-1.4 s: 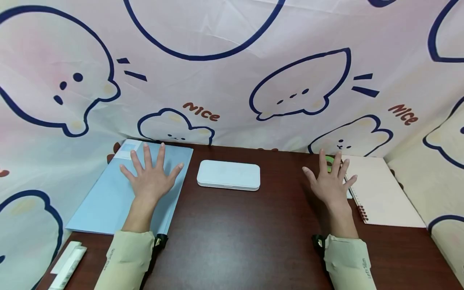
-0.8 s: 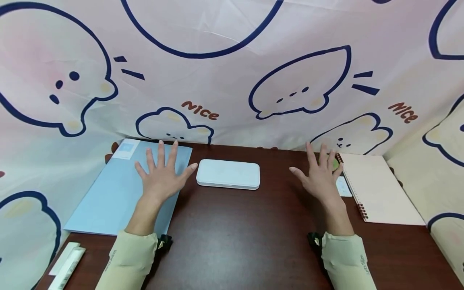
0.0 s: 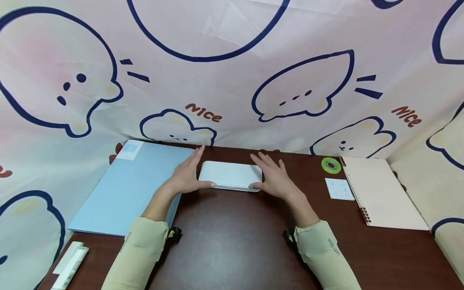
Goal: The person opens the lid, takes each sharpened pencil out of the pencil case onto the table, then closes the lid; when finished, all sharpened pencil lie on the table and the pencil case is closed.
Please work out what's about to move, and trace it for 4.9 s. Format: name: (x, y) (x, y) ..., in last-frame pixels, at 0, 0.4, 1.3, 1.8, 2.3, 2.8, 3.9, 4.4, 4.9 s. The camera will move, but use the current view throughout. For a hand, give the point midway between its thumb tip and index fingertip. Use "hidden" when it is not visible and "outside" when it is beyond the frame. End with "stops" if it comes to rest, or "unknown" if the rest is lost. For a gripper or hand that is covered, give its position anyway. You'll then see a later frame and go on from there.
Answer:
right hand: (245, 170) (238, 180) (232, 177) (231, 177) (231, 176) (231, 176) (231, 173) (232, 165) (236, 150)

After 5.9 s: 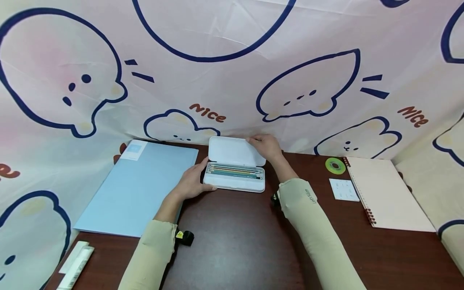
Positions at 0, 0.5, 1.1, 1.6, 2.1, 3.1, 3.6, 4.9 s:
right hand: (244, 139) (249, 135) (260, 144) (252, 164) (247, 171) (244, 178) (245, 178) (250, 172)

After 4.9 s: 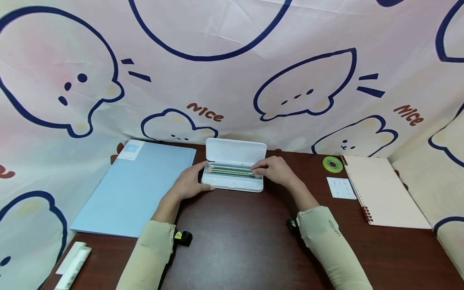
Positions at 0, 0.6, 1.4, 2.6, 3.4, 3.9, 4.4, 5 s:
teal pencil: (233, 168) (259, 166) (291, 164) (292, 173) (293, 173) (292, 174) (292, 174) (297, 173)
right hand: (248, 171) (267, 168) (297, 167) (301, 173) (300, 174) (300, 174) (299, 172) (285, 163)

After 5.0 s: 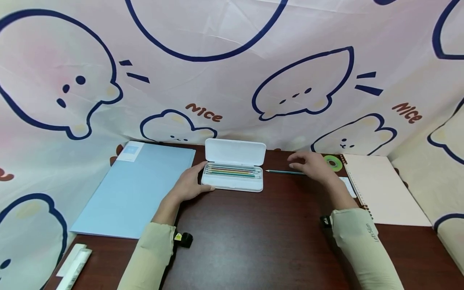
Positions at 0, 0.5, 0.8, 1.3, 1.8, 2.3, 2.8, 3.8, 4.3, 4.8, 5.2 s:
teal pencil: hidden hidden hidden hidden (232, 169) (232, 169) (239, 166) (282, 162) (293, 169) stops
right hand: (285, 163) (261, 165) (251, 168) (246, 172) (243, 174) (244, 173) (254, 166) (295, 164) (306, 170) (306, 174) (306, 175)

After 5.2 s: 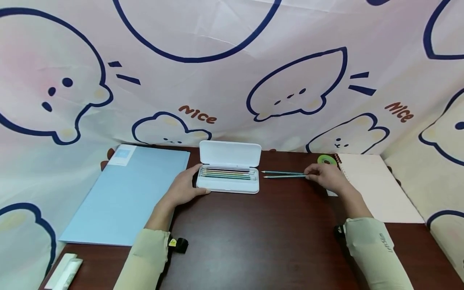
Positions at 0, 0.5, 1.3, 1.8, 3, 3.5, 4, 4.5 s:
right hand: (301, 175) (301, 176) (297, 176) (294, 174) (272, 171) (252, 175) (243, 180) (242, 181)

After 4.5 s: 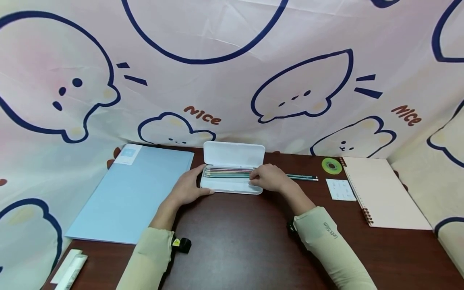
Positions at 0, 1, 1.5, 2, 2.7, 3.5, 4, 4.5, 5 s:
yellow pencil: (231, 173) (232, 178) (235, 174) (244, 177) (275, 176) (294, 181) stops
right hand: (246, 183) (246, 180) (249, 178) (258, 176) (288, 177) (306, 181) stops

